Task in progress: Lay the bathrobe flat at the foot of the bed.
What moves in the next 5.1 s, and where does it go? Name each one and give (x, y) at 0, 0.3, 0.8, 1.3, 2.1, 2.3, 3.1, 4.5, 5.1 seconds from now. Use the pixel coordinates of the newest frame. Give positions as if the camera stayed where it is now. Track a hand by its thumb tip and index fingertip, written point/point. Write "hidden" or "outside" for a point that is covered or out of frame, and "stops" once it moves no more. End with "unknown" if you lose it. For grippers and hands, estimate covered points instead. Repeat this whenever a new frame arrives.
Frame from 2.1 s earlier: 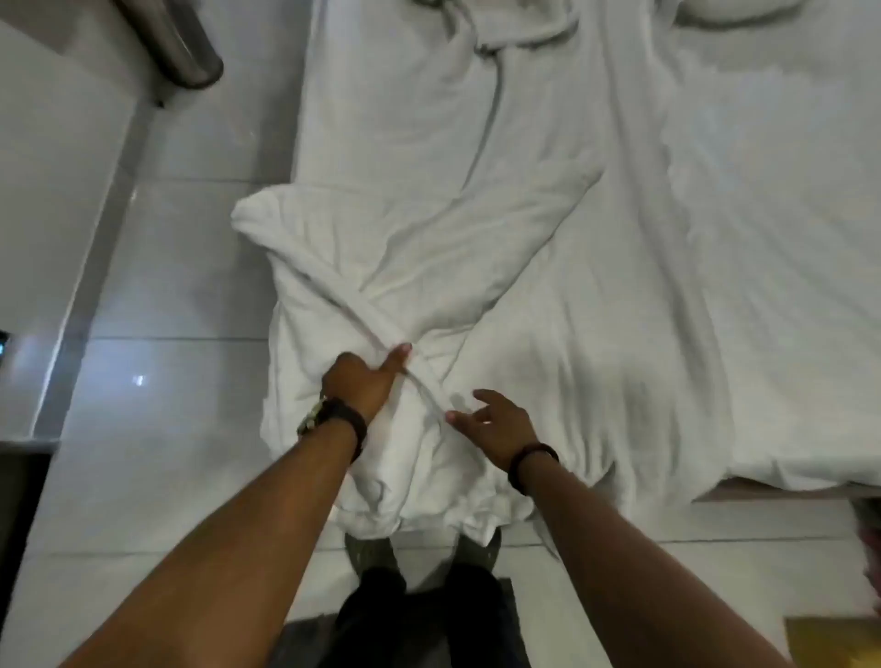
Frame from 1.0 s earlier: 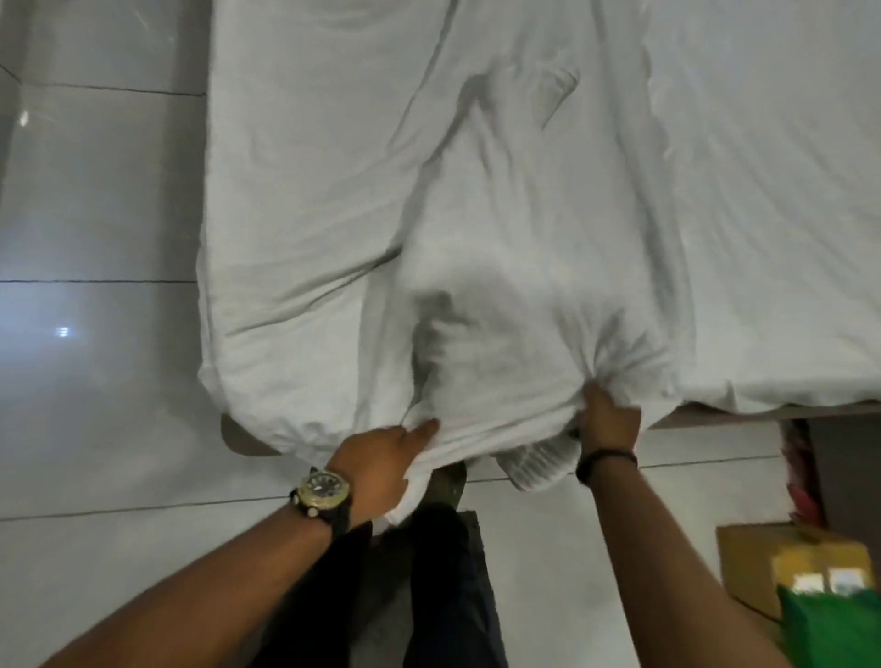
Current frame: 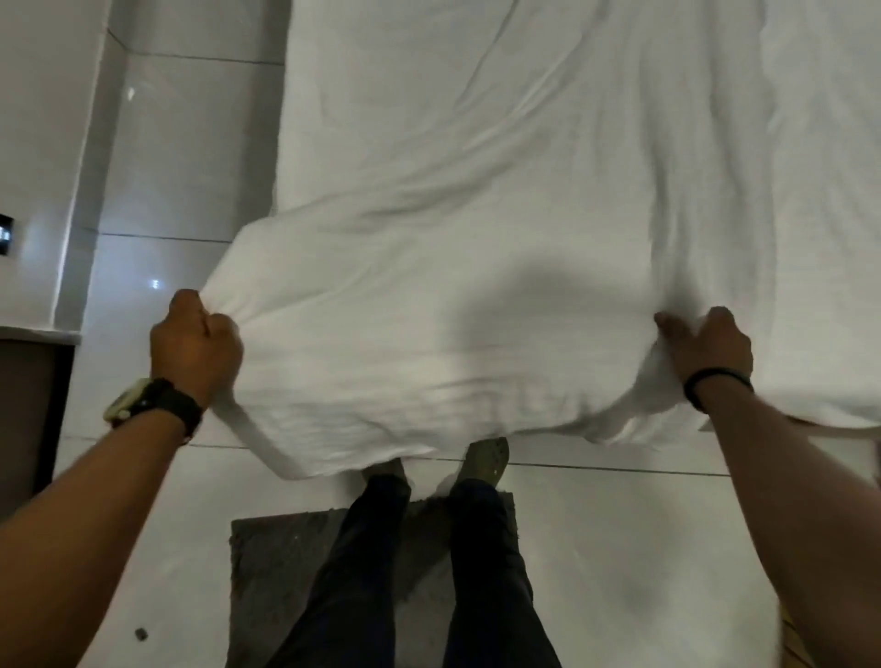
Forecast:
white bathrobe (large padded cloth): (496, 234) (501, 207) (508, 227) (512, 202) (518, 152) (496, 162) stops
left hand: (209, 318)/(211, 326) (277, 343)/(239, 345) (352, 362)/(279, 322) (422, 367)/(387, 300) (502, 207)/(463, 155) (485, 211)/(450, 150) (436, 214)/(398, 152) (411, 208)/(425, 136) (408, 205)/(428, 145)
right hand: (664, 316)/(704, 331) (674, 304)/(676, 366) (683, 339)/(716, 337) (670, 341)/(715, 321) (760, 190)/(792, 190) (602, 165)/(635, 129) (651, 309)/(693, 293) (485, 270)/(534, 259) (513, 292)/(560, 312)

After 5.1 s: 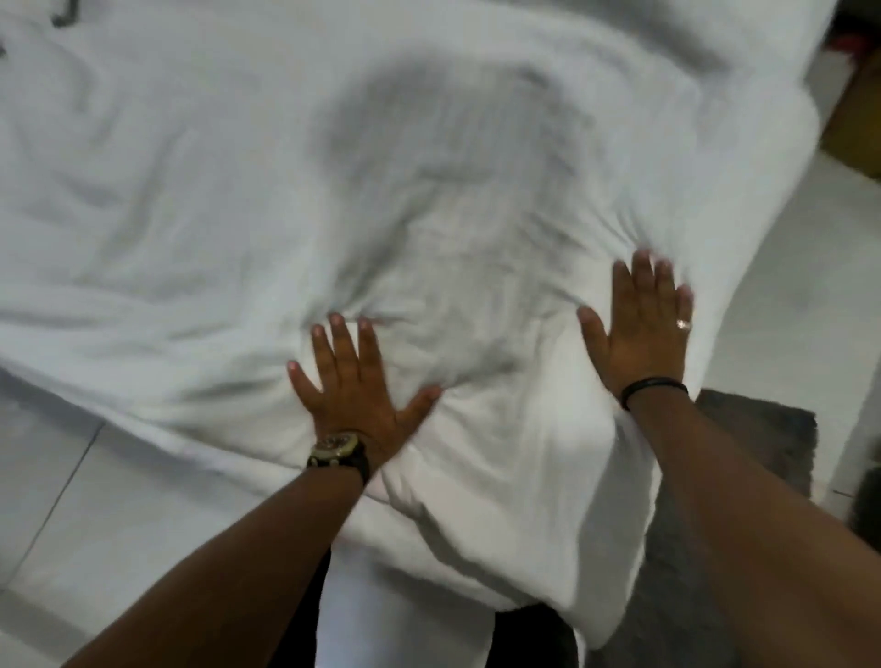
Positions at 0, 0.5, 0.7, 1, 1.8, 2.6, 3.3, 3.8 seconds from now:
white bathrobe (large padded cloth): (385, 234) (385, 234) (385, 234) (385, 234) (385, 234) (385, 234) (385, 234) (243, 77)
left hand: (435, 386)/(360, 325) (212, 321)/(202, 231) (210, 325)/(198, 234) (221, 325)/(207, 232) (71, 322)/(71, 223) (11, 264)/(52, 180) outside outside
right hand: (586, 309)/(625, 266) (412, 359)/(462, 326) (426, 381)/(491, 352) (433, 371)/(498, 344) (205, 395)/(281, 354) (157, 271)/(239, 247) (301, 78)/(352, 47) outside

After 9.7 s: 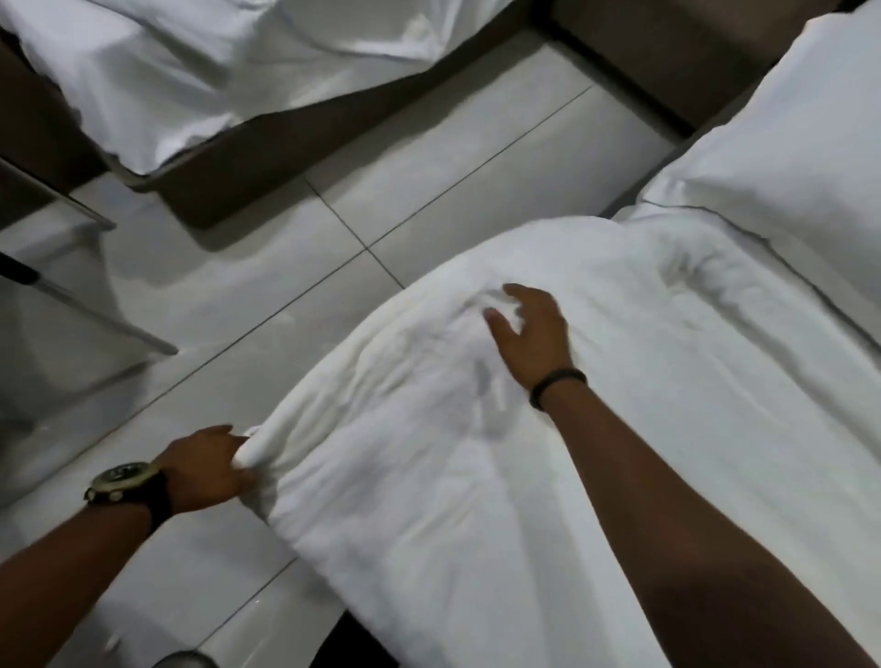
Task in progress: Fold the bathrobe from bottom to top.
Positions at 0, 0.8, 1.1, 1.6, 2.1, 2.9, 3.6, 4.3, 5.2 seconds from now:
white bathrobe (large padded cloth): (537, 455) (646, 515) (620, 492) (586, 447) (592, 424) (626, 414) (616, 478) stops
left hand: (263, 478)/(259, 454) (748, 429)/(684, 371) (717, 381)/(698, 325) (647, 244)/(633, 216) (723, 311)/(684, 281) (726, 264)/(702, 222) (567, 422)/(572, 361) (491, 470)/(519, 406) (545, 403)/(615, 401)
right hand: (485, 312)/(503, 293) (770, 488)/(785, 491) (828, 437)/(874, 447) (814, 398)/(852, 397) (826, 388)/(844, 401) (850, 360)/(876, 372) (719, 523)/(758, 535) (568, 510)/(623, 506) (544, 449)/(586, 491)

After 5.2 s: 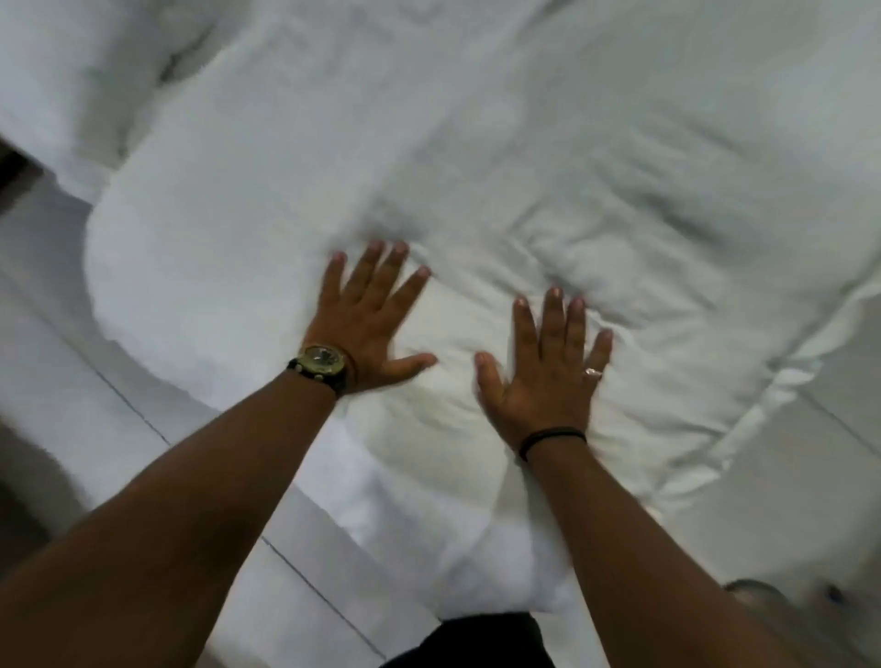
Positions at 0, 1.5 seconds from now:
white bathrobe (large padded cloth): (509, 262) (416, 282)
left hand: (431, 353)/(417, 266) (55, 248)/(51, 227)
right hand: (488, 354)/(530, 301) (409, 587)/(464, 580)

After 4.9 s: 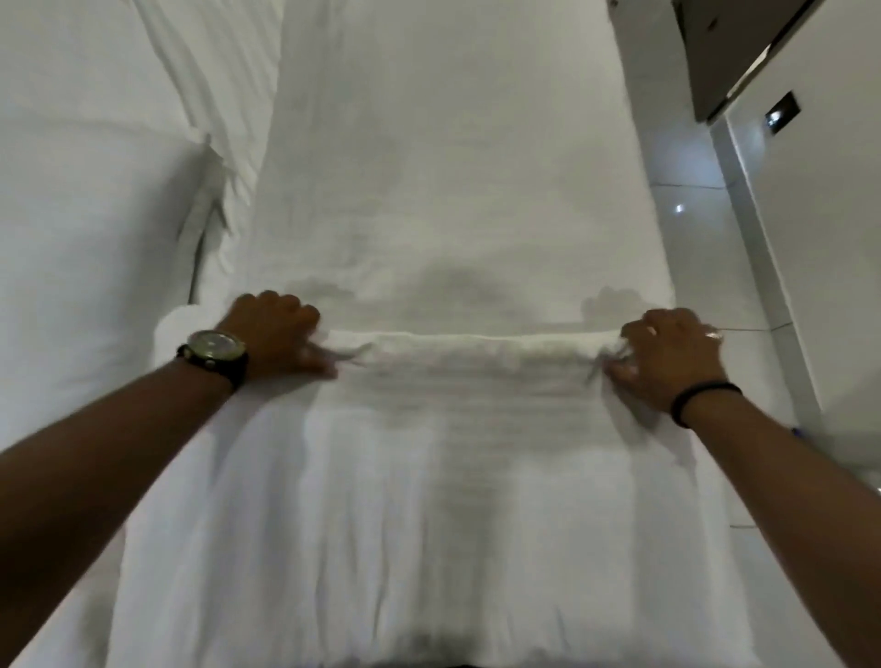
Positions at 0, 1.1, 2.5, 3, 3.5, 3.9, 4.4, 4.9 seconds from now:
white bathrobe (large padded cloth): (440, 331) (464, 302) (439, 474) outside (465, 533) (456, 271) (448, 268) (463, 274)
left hand: (339, 371)/(311, 329) (379, 302)/(344, 234) outside outside (81, 588)/(109, 534) (274, 205)/(268, 210) (348, 168)/(335, 137) (409, 225)/(370, 172)
right hand: (608, 366)/(632, 342) (603, 299)/(641, 268) outside outside (867, 613)/(880, 611) (718, 245)/(707, 237) (566, 172)/(580, 141) (577, 225)/(616, 201)

